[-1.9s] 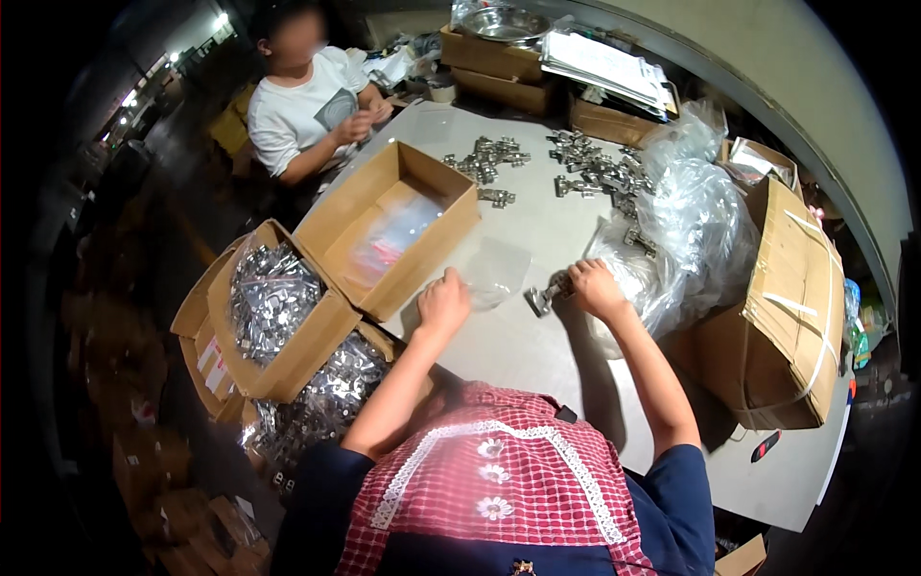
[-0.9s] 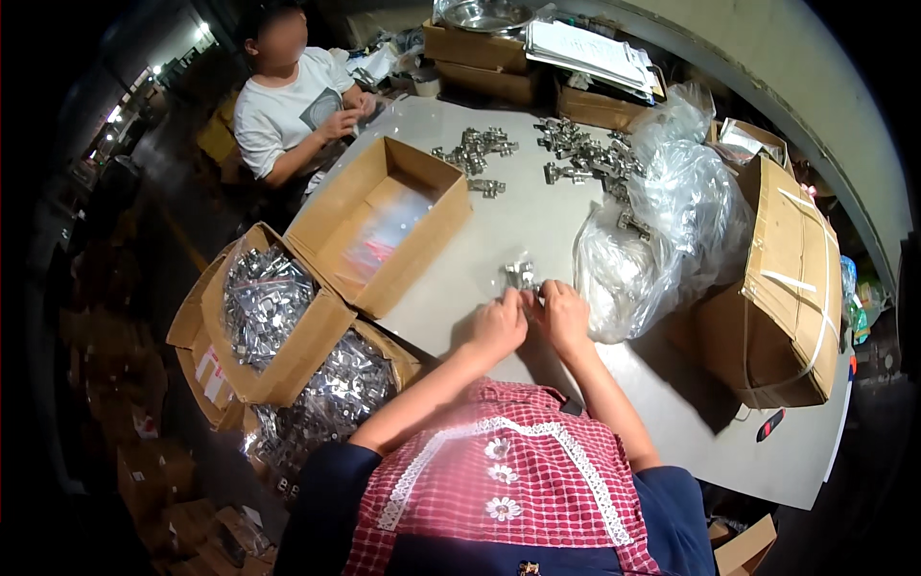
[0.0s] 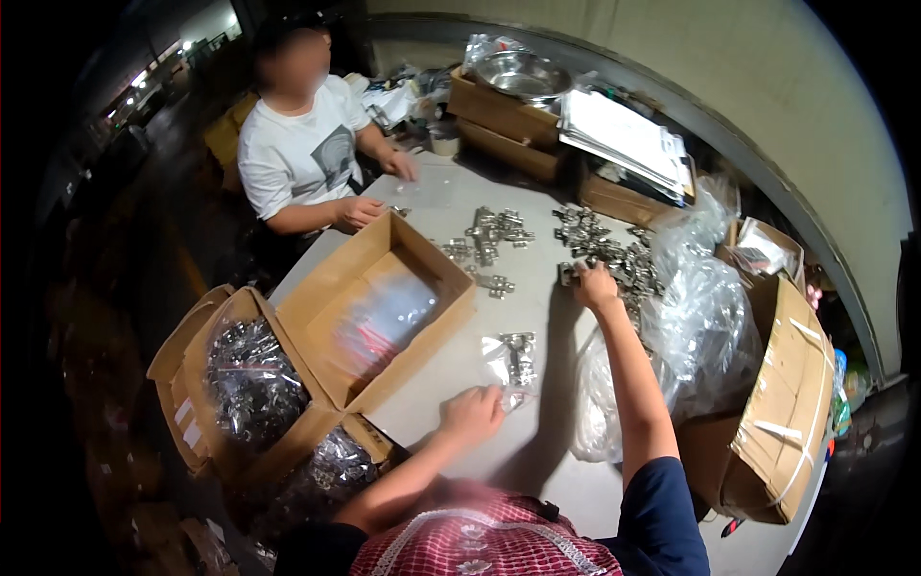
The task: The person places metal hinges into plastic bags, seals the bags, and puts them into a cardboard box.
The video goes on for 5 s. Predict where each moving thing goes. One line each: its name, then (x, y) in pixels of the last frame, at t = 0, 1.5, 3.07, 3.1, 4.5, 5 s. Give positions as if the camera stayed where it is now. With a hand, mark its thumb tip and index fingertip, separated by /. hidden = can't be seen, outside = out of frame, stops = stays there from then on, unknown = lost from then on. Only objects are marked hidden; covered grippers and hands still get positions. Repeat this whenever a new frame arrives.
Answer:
small clear zip bag: (511, 367) (502, 362) (504, 372) (503, 373) (489, 466) (401, 479)
metal hinge: (518, 357) (511, 353) (511, 357) (510, 358) hidden (407, 476)
metal hinge: (573, 275) (602, 330) (513, 420) (511, 419) hidden (361, 558)
left hand: (496, 403)/(493, 398) (472, 394)/(466, 388) (482, 401)/(475, 398) (483, 402)/(477, 399) (474, 450)/(472, 447) (348, 428)/(346, 426)
right hand: (581, 288)/(579, 269) (601, 333)/(624, 305) (538, 400)/(534, 402) (536, 399)/(531, 400) (493, 448)/(502, 440) (481, 438)/(481, 439)

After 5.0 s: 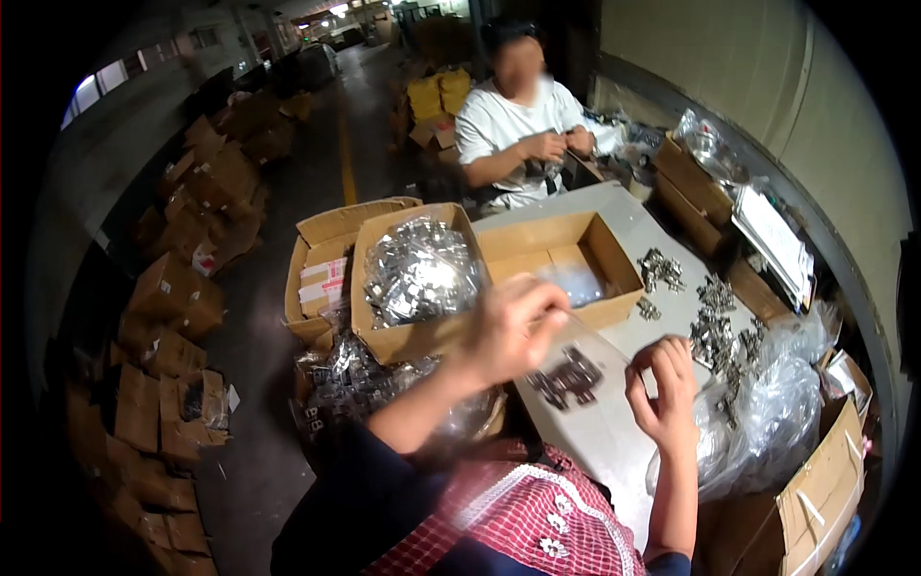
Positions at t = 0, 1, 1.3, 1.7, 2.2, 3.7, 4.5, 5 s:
small clear zip bag: hidden (581, 280) (623, 328) (625, 400) (627, 420) (608, 366) (617, 379) (613, 384)
metal hinge: hidden hidden hidden hidden hidden (642, 375) (628, 399) (628, 402)
left hand: (559, 310)/(556, 309) (579, 278)/(565, 293) (617, 362)/(601, 373) (616, 394)/(597, 386) (626, 426)/(608, 428) (593, 356)/(599, 350) (606, 374)/(606, 369) (618, 407)/(630, 396)
right hand: (637, 373)/(641, 369) (667, 410)/(664, 411) (635, 361)/(630, 354) (627, 415)/(623, 421) (624, 434)/(610, 443) (649, 395)/(666, 383) (641, 416)/(644, 425) (642, 413)/(642, 427)

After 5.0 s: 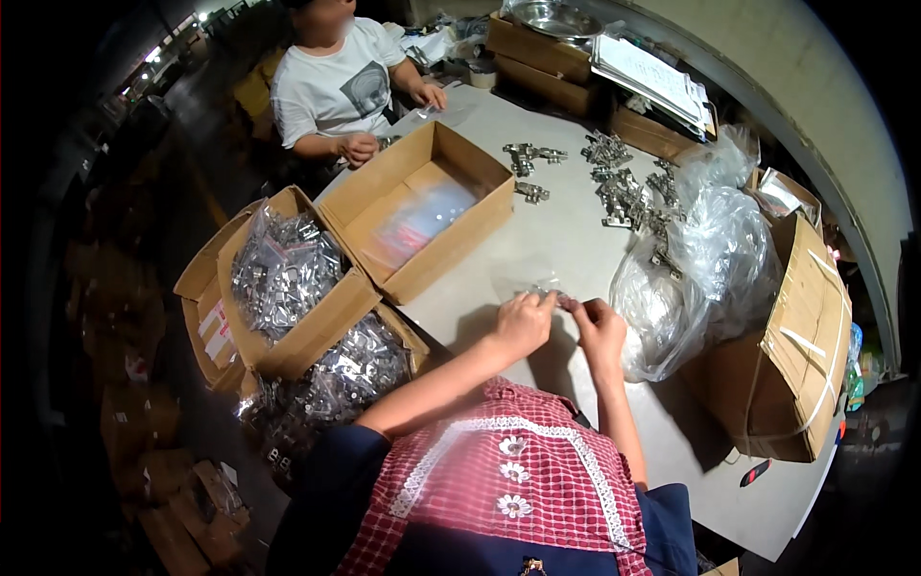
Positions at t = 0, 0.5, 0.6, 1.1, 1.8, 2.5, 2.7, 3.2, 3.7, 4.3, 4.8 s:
small clear zip bag: (527, 285) (544, 280) (539, 283) (518, 266) (539, 267) (556, 282) (550, 282) (550, 288) (538, 288) (541, 285) (552, 321)
metal hinge: (551, 297) (560, 292) (549, 292) (532, 279) (545, 269) (560, 275) (551, 274) (555, 277) (544, 279) (544, 275) (552, 331)
metal hinge: (617, 222) (617, 222) (617, 222) (617, 222) (617, 222) (614, 222) (588, 268) (556, 325) (543, 310) (543, 294) (553, 343)
left hand: (544, 307)/(551, 290) (540, 318)/(548, 293) (539, 317)/(546, 289) (518, 304)/(520, 277) (536, 287)/(520, 287) (526, 308)/(519, 300) (520, 307)/(514, 303) (530, 321)/(527, 317) (527, 328)/(525, 324) (508, 305)/(510, 299) (536, 298)/(536, 292)
right hand: (571, 303)/(578, 316) (571, 308)/(580, 316) (561, 311)/(568, 317) (544, 304)/(552, 293) (541, 311)/(551, 308) (606, 227)/(624, 227) (610, 264)/(610, 271) (572, 323)/(571, 331) (566, 316)/(560, 320) (574, 306)/(571, 297) (568, 316)/(575, 308)

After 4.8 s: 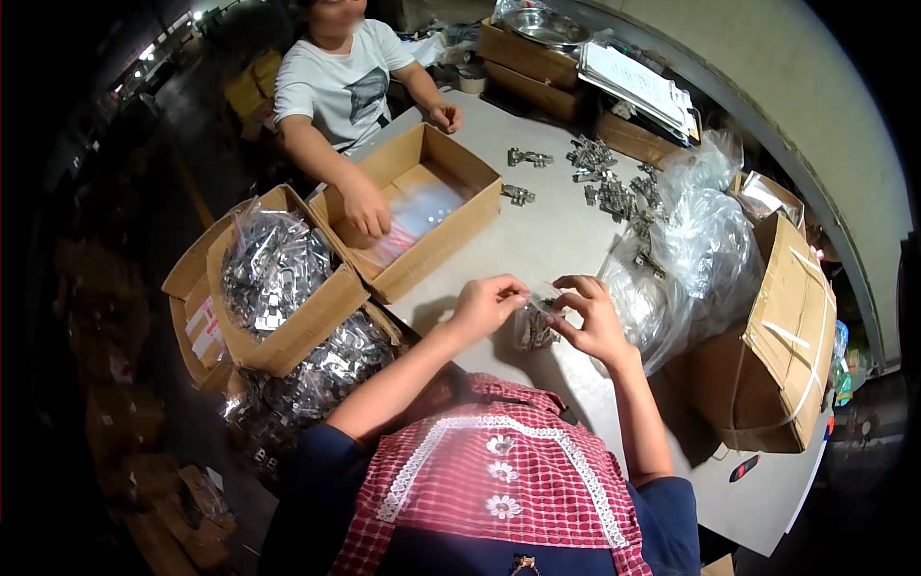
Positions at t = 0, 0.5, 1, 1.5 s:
small clear zip bag: (538, 318) (542, 317) (437, 285) (262, 237)
metal hinge: (538, 328) (501, 314) (440, 290) hidden
metal hinge: (540, 338) (497, 327) (425, 307) hidden
left hand: (521, 296)/(521, 290) (537, 303)/(534, 300) (382, 254)/(381, 253) (268, 258)/(265, 257)
right hand: (554, 313)/(561, 306) (547, 309)/(550, 299) (528, 273)/(529, 264) (693, 236)/(722, 226)

